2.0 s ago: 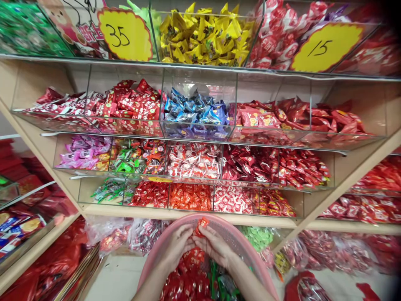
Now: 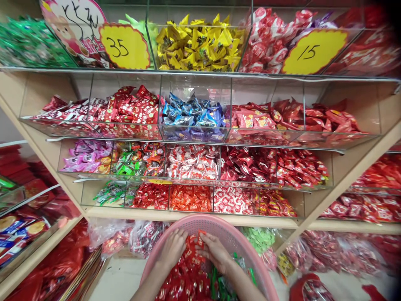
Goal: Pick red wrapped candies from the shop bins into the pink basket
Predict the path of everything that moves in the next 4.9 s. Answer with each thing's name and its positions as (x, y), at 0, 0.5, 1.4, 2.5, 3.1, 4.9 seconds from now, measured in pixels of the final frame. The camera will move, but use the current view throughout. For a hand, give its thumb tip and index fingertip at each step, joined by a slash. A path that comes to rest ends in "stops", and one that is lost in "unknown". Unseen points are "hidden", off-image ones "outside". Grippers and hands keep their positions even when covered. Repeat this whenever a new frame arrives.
pink plastic basket: (207, 266) (208, 267) (207, 265) (201, 262) (203, 253) (209, 266)
left hand: (182, 242)/(189, 232) (180, 223)/(179, 219) (181, 225)/(176, 224) stops
right hand: (200, 233)/(198, 236) (199, 238)/(201, 241) (202, 221)/(203, 227) (197, 204)/(200, 198) (203, 198)/(199, 195) unknown

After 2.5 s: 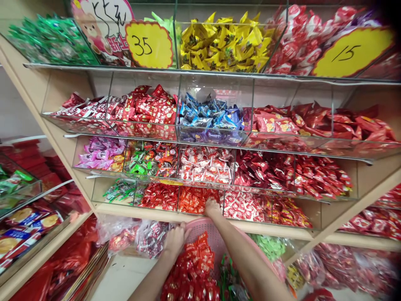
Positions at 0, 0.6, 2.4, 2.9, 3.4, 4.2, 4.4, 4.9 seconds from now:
pink plastic basket: (212, 268) (213, 260) (220, 274) stops
small bunch of red-orange wrapped candies: hidden (212, 198) hidden (218, 236) (201, 235) (210, 250) hidden hidden
right hand: (205, 207)/(208, 201) (212, 201)/(209, 197) unknown

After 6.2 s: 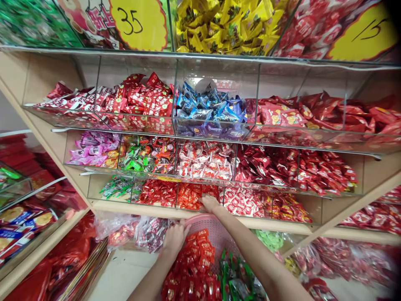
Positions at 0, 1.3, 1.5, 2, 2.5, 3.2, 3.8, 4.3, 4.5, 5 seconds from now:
small bunch of red-orange wrapped candies: hidden hidden hidden (202, 204) (204, 233) (209, 228) (206, 235) hidden hidden hidden
right hand: (203, 208)/(200, 205) (201, 209)/(199, 203) (201, 208)/(200, 204) (202, 208)/(200, 204) (198, 239)/(195, 231) (206, 231)/(206, 225) (206, 241)/(207, 234) (196, 222)/(197, 221) (196, 204)/(198, 202) (187, 201)/(195, 194)

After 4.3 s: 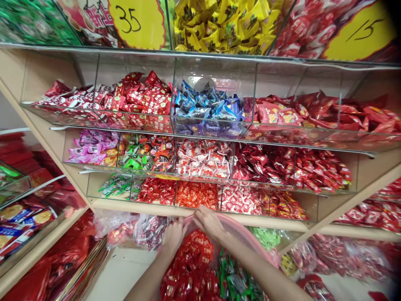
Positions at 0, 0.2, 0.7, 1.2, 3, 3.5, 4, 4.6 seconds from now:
right hand: (194, 219)/(195, 218) (195, 202)/(197, 199) (186, 199)/(193, 192) (194, 193)/(196, 190) unknown

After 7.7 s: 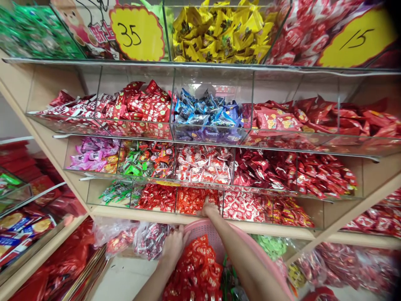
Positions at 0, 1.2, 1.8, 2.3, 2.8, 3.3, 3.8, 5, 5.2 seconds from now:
pink plastic basket: (217, 268) (218, 268) (217, 270) (216, 271) (216, 271) (215, 271) (216, 274) (228, 291) (228, 291)
handful of red-orange wrapped candies: hidden hidden hidden hidden hidden (207, 202) (208, 204) (225, 263) (228, 264)
left hand: (188, 231)/(183, 230) (189, 231)/(183, 230) (189, 231)/(183, 230) (188, 232)/(182, 227) (188, 232)/(182, 227) (188, 232)/(182, 227) (188, 231)/(184, 228) (227, 272)/(228, 260) (230, 274)/(232, 265)
right hand: (194, 215)/(207, 199) (196, 200)/(211, 195) (196, 203)/(202, 197) (196, 205)/(200, 197) (202, 196)/(205, 191) (206, 192)/(208, 189) (206, 197)/(206, 193) (230, 253)/(219, 243) (230, 251)/(220, 243)

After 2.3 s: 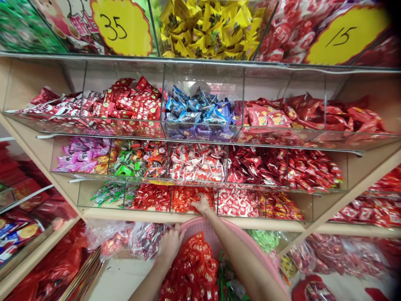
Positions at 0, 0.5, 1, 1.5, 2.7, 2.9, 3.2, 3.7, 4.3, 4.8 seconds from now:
pink plastic basket: (212, 268) (211, 268) (211, 268) (211, 270) (222, 287) stops
handful of red-orange wrapped candies: hidden hidden (202, 200) (203, 202) (219, 259) (222, 260) (222, 256) (234, 246) (229, 251) (233, 246)
left hand: (184, 230)/(178, 226) (184, 230)/(177, 226) (184, 231)/(177, 226) (184, 229)/(180, 227) (220, 268)/(222, 256) (224, 270)/(225, 261) (212, 246)/(213, 239) (197, 256)/(198, 250) (219, 251)/(219, 265) (210, 257)/(207, 266)
right hand: (191, 203)/(195, 195) (197, 194)/(200, 190) (200, 190)/(203, 187) (201, 195)/(201, 191) (224, 249)/(214, 240) (224, 248)/(215, 240) (224, 245)/(216, 238) (236, 238)/(232, 233) (231, 242)/(227, 230) (235, 239)/(232, 229)

